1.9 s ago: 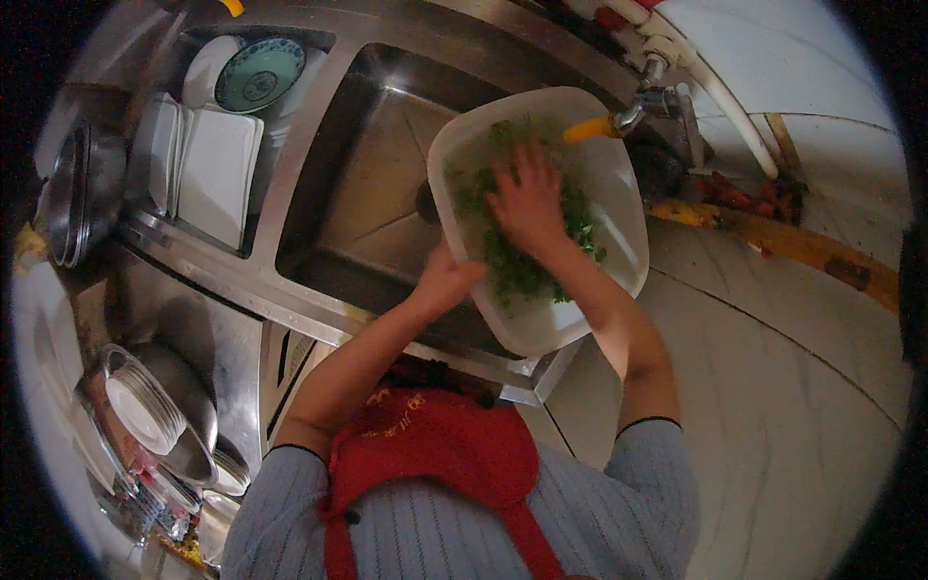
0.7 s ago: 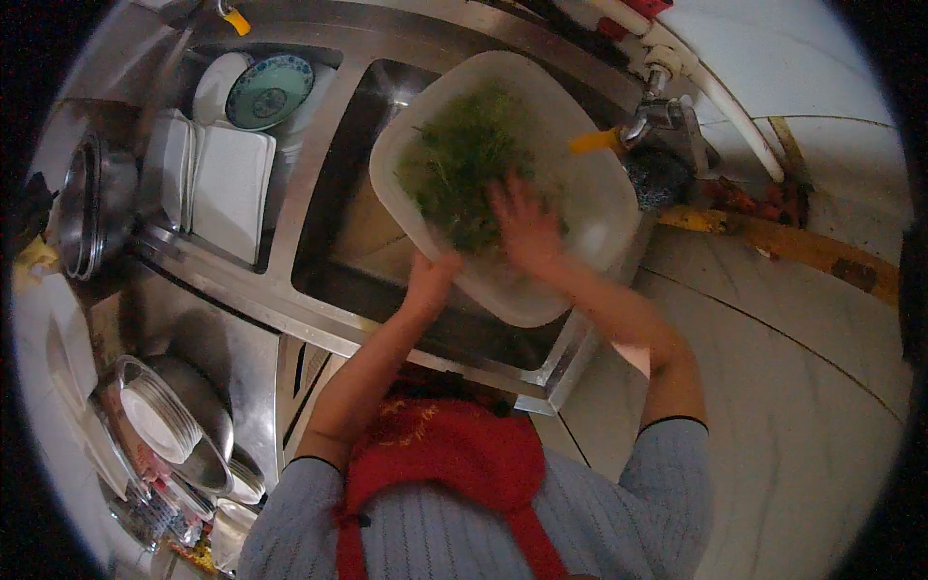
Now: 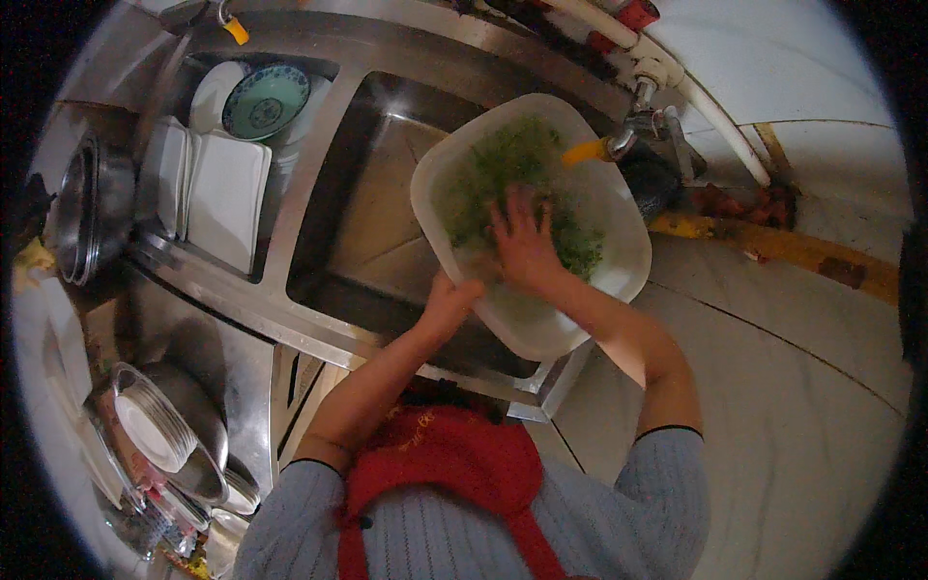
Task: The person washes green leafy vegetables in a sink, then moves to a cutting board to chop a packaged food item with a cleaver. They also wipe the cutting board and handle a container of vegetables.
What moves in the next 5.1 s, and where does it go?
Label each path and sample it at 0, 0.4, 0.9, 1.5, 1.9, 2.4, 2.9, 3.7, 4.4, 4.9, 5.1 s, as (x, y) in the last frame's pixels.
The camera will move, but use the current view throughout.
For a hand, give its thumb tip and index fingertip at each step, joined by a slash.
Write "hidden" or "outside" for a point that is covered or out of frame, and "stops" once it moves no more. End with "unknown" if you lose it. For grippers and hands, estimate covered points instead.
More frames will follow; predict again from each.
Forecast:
white plastic basin: (531, 225) (527, 237) (497, 253) (356, 297) (341, 306) (339, 309) (337, 309) (341, 307) (330, 307) (299, 277) (287, 264)
bunch of green cilantro: (516, 206) (524, 235) (497, 247) (361, 282) (341, 313) (349, 323) (341, 331) (330, 351) (329, 348) (287, 328) (272, 315)
left hand: (480, 284)/(470, 261) (480, 287)/(469, 264) (447, 309)/(444, 286) (341, 368)/(335, 341) (337, 380)/(335, 356) (337, 382)/(335, 358) (335, 381)/(333, 359) (332, 386)/(322, 356) (328, 388)/(315, 355) (309, 373)/(278, 338) (299, 370)/(263, 337)
right hand: (497, 236)/(506, 187) (604, 218)/(607, 197) (541, 224)/(554, 205) (362, 319)/(346, 288) (330, 273)/(345, 221) (343, 302)/(359, 263) (335, 347)/(346, 316) (336, 341)/(339, 306) (315, 365)/(309, 330) (280, 348)/(267, 315) (264, 343)/(249, 308)

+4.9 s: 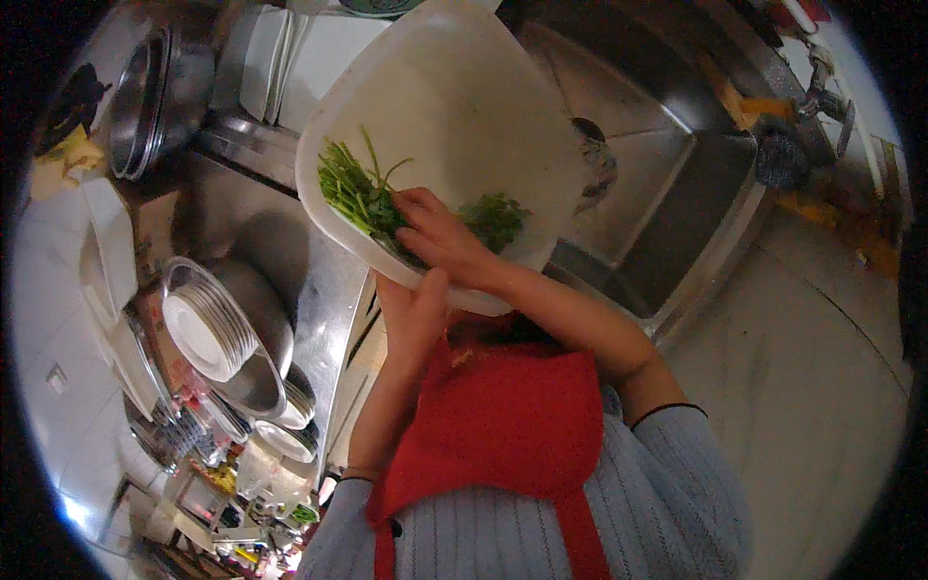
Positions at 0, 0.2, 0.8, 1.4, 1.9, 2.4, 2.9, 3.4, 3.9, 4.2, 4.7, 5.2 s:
white plastic basin: (441, 157) (428, 139) (412, 98) (508, 90) (644, 163) (687, 143) (670, 149) (646, 160) (653, 164) (656, 164) (674, 155) (680, 153)
bunch of green cilantro: (413, 215) (399, 196) (452, 163) (519, 150) (634, 178) (679, 154) (658, 159) (643, 177) (653, 188) (649, 179) (640, 155) (653, 155)
left hand: (434, 271)/(397, 226) (423, 266)/(379, 223) (426, 258)/(376, 220) (456, 233)/(408, 166) (599, 206)/(577, 185) (654, 189)/(633, 170) (628, 196)/(614, 182) (625, 109)/(602, 74) (705, 123)/(698, 118) (600, 127)/(576, 101) (623, 183)/(614, 182) (635, 184)/(626, 186)
right hand: (401, 238)/(387, 198) (384, 227)/(368, 185) (369, 225)/(347, 160) (429, 193)/(437, 122) (805, 148)/(812, 135) (817, 132)/(828, 104) (708, 131)/(714, 117) (729, 234)/(728, 225) (737, 218)/(739, 216) (744, 220)/(740, 215) (645, 175)/(671, 144) (630, 176)/(648, 133)

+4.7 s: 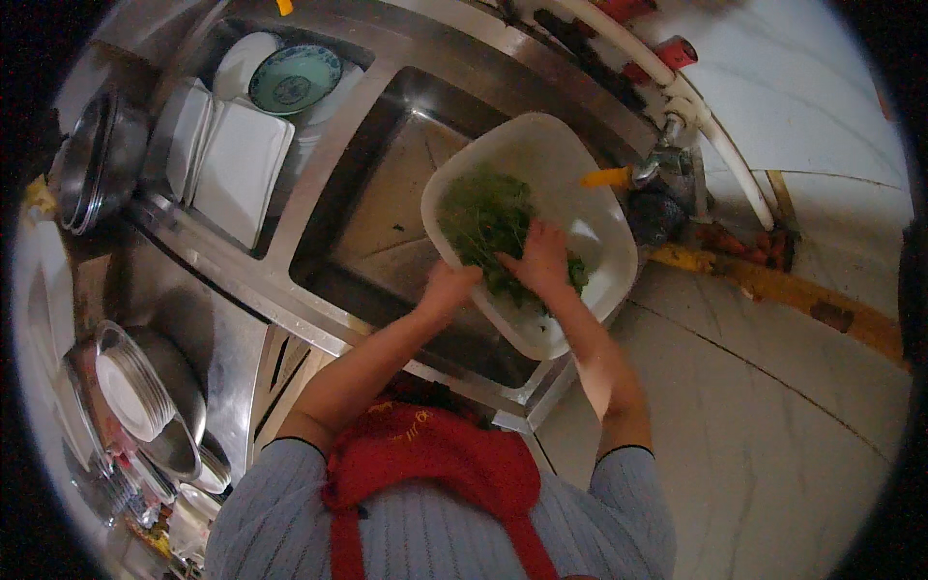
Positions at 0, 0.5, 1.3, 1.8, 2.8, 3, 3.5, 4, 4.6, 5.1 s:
white plastic basin: (529, 235) (533, 232) (532, 239) (539, 240) (547, 257) (543, 252) (550, 250) (529, 238) (530, 240) (521, 238)
bunch of green cilantro: (502, 236) (513, 236) (506, 247) (517, 251) (550, 271) (540, 268) (554, 266) (509, 258) (526, 236) (509, 234)
left hand: (476, 269)/(472, 267) (486, 268)/(482, 269) (484, 274)/(475, 273) (485, 273)/(481, 269) (491, 289)/(490, 283) (488, 286)/(489, 272) (494, 279)/(492, 273) (479, 267)/(471, 259) (472, 278)/(469, 265) (468, 275)/(461, 264)
right hand: (506, 255)/(533, 222) (491, 258)/(506, 216) (518, 236)/(545, 212) (505, 244)/(517, 209) (492, 239)/(504, 212) (504, 232)/(516, 203) (487, 218)/(503, 186) (522, 251)/(545, 211) (493, 271)/(503, 224) (514, 261)/(537, 212)

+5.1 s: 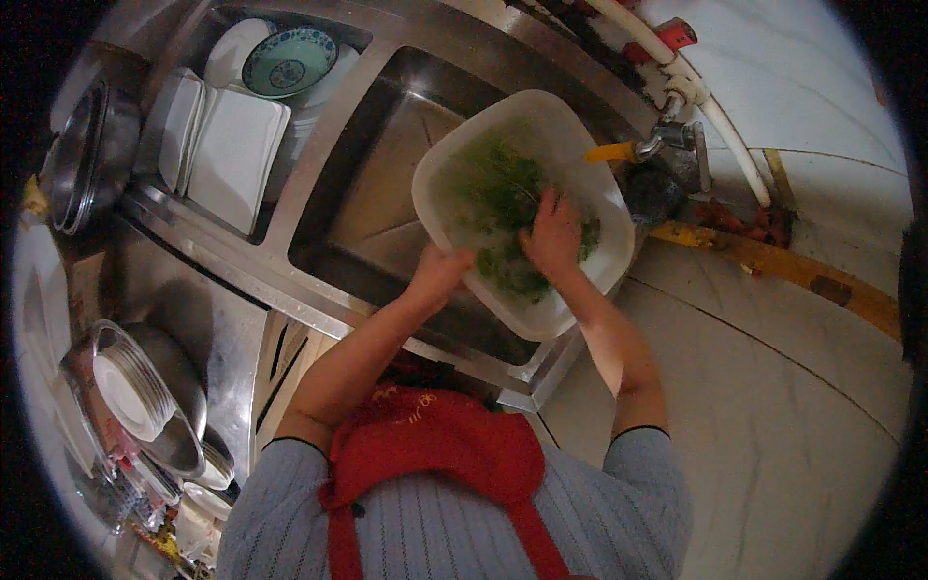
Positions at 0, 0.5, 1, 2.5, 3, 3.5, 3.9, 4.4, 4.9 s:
white plastic basin: (523, 215) (526, 216) (520, 217) (538, 230) (532, 231) (519, 212) (516, 216) (538, 234) (435, 242)
bunch of green cilantro: (510, 212) (506, 231) (515, 225) (541, 230) (531, 251) (516, 224) (511, 219) (544, 237) (446, 247)
metal faucet lever: (702, 157) (702, 157) (702, 157) (702, 157) (702, 157) (702, 157) (702, 157) (690, 153) (676, 135)
left hand: (472, 251)/(463, 242) (475, 254)/(463, 248) (471, 259)/(460, 246) (483, 265)/(481, 257) (478, 266)/(475, 254) (460, 261)/(457, 248) (454, 257)/(454, 246) (472, 277)/(468, 259) (386, 305)/(384, 283)
right hand: (515, 239)/(538, 190) (521, 227)/(546, 187) (509, 228)/(519, 192) (494, 196)/(496, 170) (513, 244)/(512, 204) (515, 245)/(527, 195) (545, 243)/(541, 202) (661, 202)/(649, 179) (429, 258)/(429, 223)

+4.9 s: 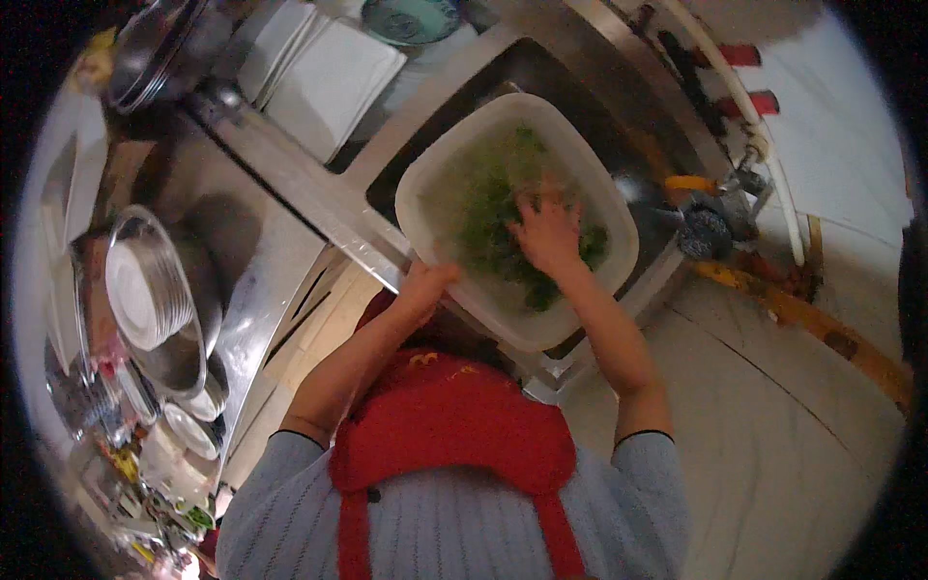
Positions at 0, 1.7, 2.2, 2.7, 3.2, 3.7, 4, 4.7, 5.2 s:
white plastic basin: (518, 220) (444, 225) (443, 228) (444, 227) (440, 227) (442, 226) (440, 227) (420, 219) (405, 166)
bunch of green cilantro: (522, 229) (463, 267) (457, 267) (463, 268) (452, 268) (466, 266) (457, 268) (449, 269) (416, 227)
left hand: (456, 266)/(455, 246) (398, 286)/(398, 265) (396, 286)/(390, 261) (397, 288)/(391, 262) (391, 287)/(395, 272) (394, 288)/(391, 267) (390, 287)/(387, 264) (379, 280)/(377, 257) (351, 239)/(339, 209)
right hand: (503, 235)/(512, 202) (428, 291)/(429, 261) (441, 200)/(443, 157) (408, 270)/(394, 247) (397, 209)/(391, 194) (434, 297)/(437, 256) (411, 270)/(409, 227) (404, 291)/(401, 265) (368, 244)/(366, 218)

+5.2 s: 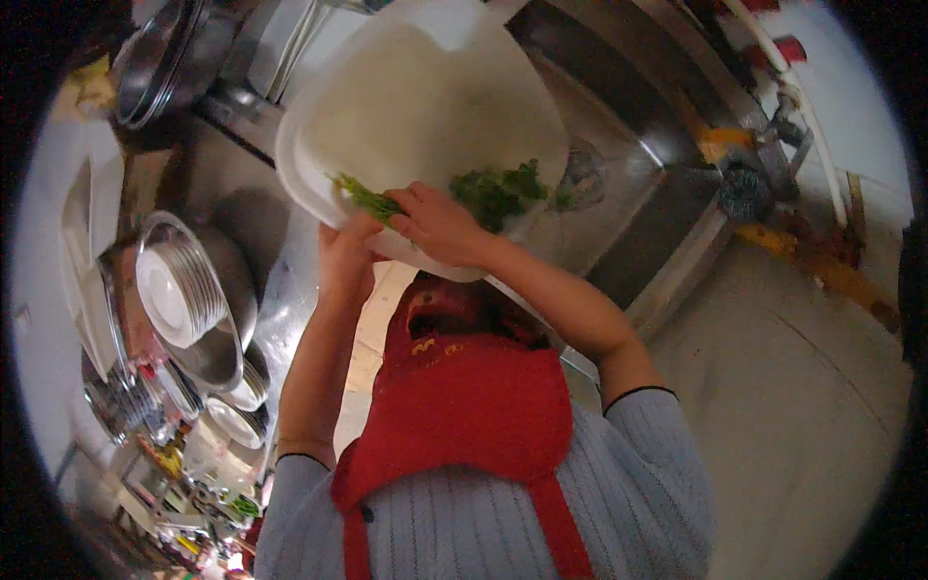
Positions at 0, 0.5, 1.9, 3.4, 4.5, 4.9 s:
white plastic basin: (422, 139) (426, 108) (565, 151) (280, 522) (301, 549) (293, 546)
bunch of green cilantro: (442, 200) (422, 174) hidden (289, 514) (296, 549) (288, 548)
left hand: (373, 219)/(360, 190) (373, 229)/(344, 179) (555, 201)/(551, 121) (308, 524)/(306, 518) (315, 551)/(315, 548) (306, 551)/(308, 549)
right hand: (394, 222)/(390, 197) (366, 208)/(356, 172) (465, 177)/(464, 146) (280, 527)/(277, 528) (289, 551)/(287, 549) (278, 552)/(277, 550)

